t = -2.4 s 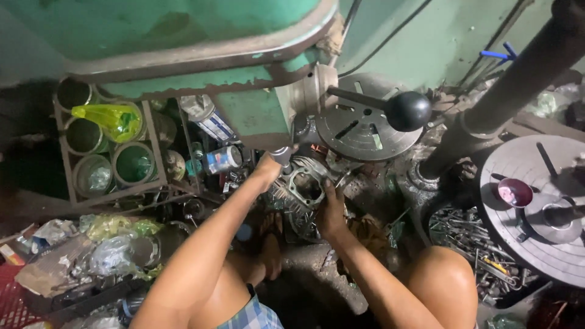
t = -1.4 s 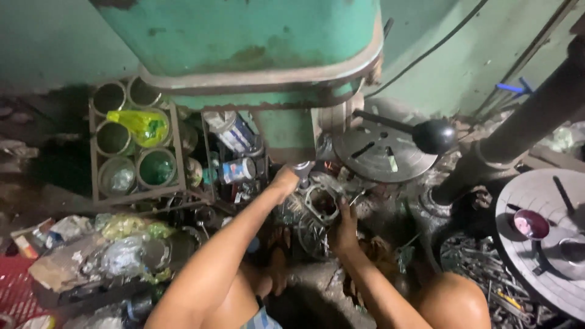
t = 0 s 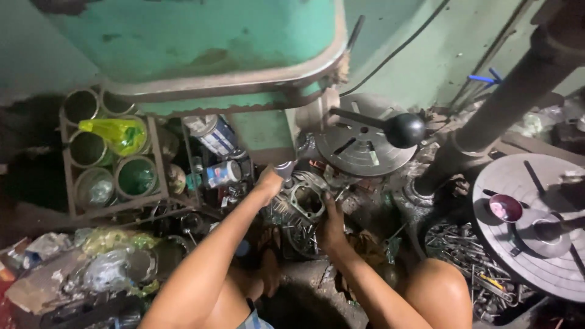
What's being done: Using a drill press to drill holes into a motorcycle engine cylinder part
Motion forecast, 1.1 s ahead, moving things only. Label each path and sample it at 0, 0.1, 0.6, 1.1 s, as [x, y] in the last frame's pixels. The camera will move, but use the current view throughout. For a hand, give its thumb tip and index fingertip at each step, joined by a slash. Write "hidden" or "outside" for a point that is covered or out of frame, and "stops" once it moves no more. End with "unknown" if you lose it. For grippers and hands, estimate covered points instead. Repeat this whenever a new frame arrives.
finned metal engine cylinder head: [303, 198] [302, 197] [296, 203] [296, 221]
left hand: [291, 165]/[292, 173] [292, 163]/[294, 171] [280, 179]/[278, 182] [283, 193]/[279, 202]
right hand: [326, 183]/[334, 185] [325, 184]/[332, 185] [321, 194]/[330, 196] [311, 216]/[300, 212]

